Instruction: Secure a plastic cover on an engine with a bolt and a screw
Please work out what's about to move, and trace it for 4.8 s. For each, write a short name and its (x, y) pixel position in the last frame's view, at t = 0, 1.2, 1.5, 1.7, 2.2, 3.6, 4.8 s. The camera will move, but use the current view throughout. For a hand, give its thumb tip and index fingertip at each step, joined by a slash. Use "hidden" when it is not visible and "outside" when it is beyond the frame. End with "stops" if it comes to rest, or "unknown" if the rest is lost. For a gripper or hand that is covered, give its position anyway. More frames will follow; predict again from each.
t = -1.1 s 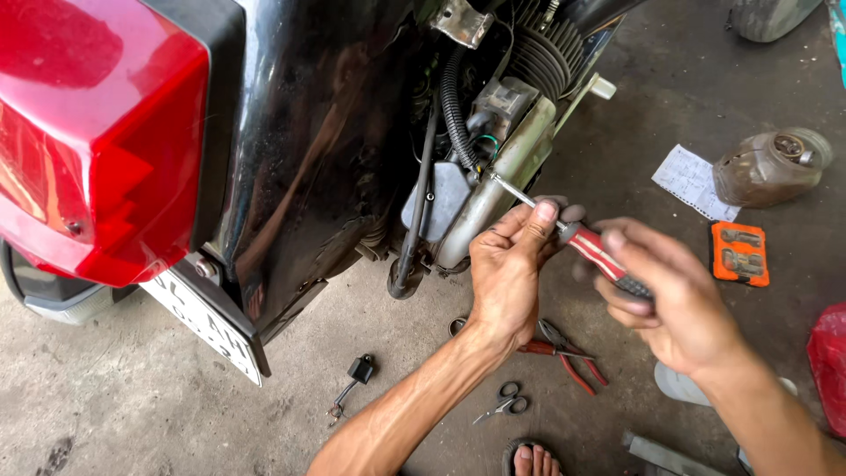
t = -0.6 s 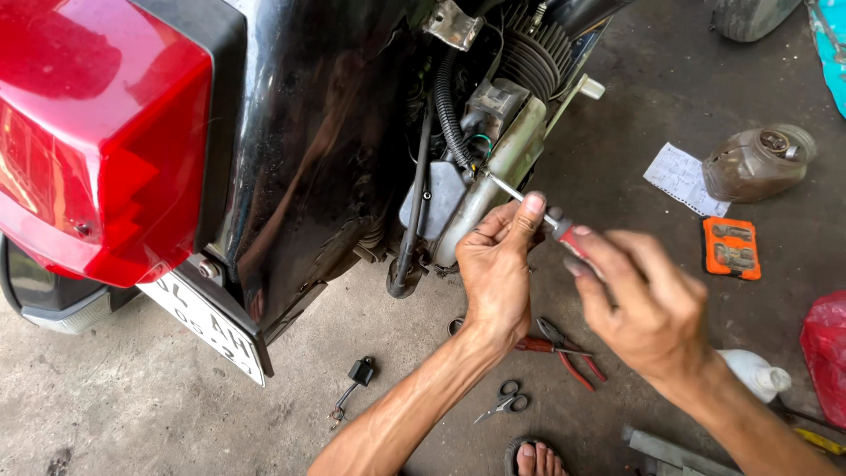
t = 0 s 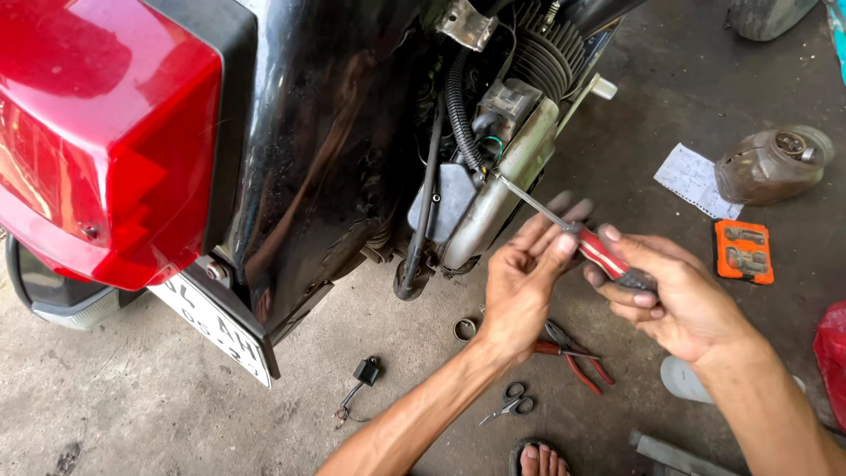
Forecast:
red and black screwdriver: (583, 237) (596, 240) (601, 228) (593, 225) (611, 228) (591, 233) (595, 235)
left hand: (571, 239)/(571, 201) (590, 230)/(596, 205) (600, 258)/(594, 248) (607, 241)/(611, 252) (596, 232)/(626, 201) (592, 232)/(607, 228) (596, 233)/(622, 217)
right hand: (604, 239)/(587, 255) (627, 234)/(614, 238) (643, 219)/(615, 235) (612, 250)/(618, 220) (635, 253)/(631, 228) (637, 229)/(629, 243) (618, 256)/(619, 248)

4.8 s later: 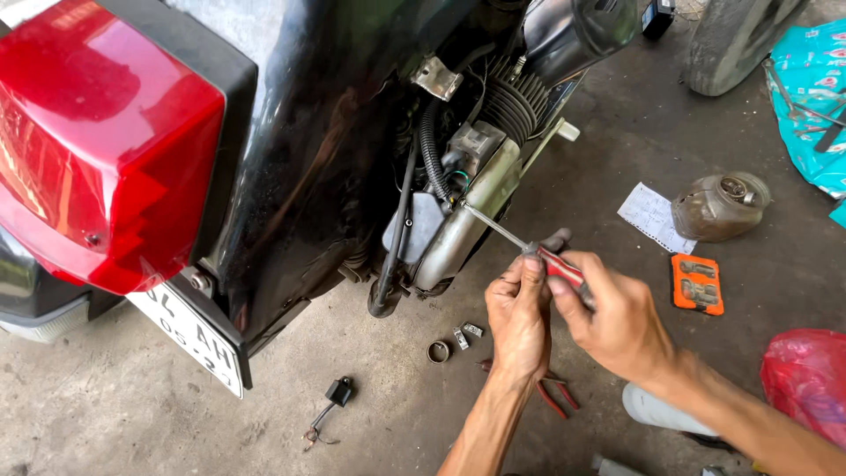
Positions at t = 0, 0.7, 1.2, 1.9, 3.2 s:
right hand: (559, 275)/(560, 267) (577, 249)/(573, 266) (556, 266)/(551, 290) (565, 287)/(578, 261) (557, 283)/(567, 253)

